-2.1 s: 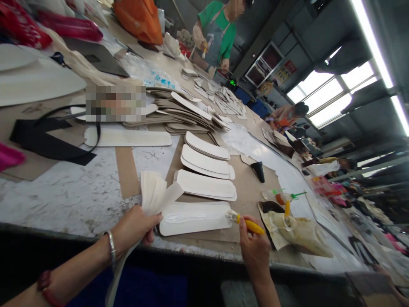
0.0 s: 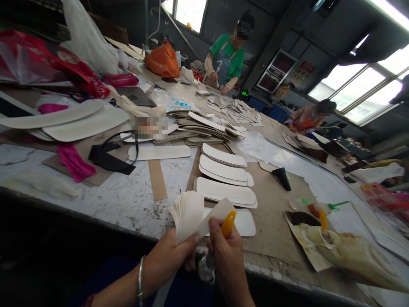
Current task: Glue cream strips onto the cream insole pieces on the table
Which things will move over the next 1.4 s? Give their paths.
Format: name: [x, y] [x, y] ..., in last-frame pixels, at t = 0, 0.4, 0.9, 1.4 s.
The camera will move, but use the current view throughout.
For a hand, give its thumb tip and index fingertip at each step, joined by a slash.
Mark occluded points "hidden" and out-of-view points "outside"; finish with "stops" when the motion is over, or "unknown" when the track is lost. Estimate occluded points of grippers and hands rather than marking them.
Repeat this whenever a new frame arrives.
left hand: [207, 237]/[198, 256] [208, 234]/[196, 260] [203, 231]/[189, 257] [205, 231]/[190, 256]
right hand: [210, 218]/[209, 227] [214, 219]/[213, 231] [214, 219]/[216, 233] [216, 220]/[214, 229]

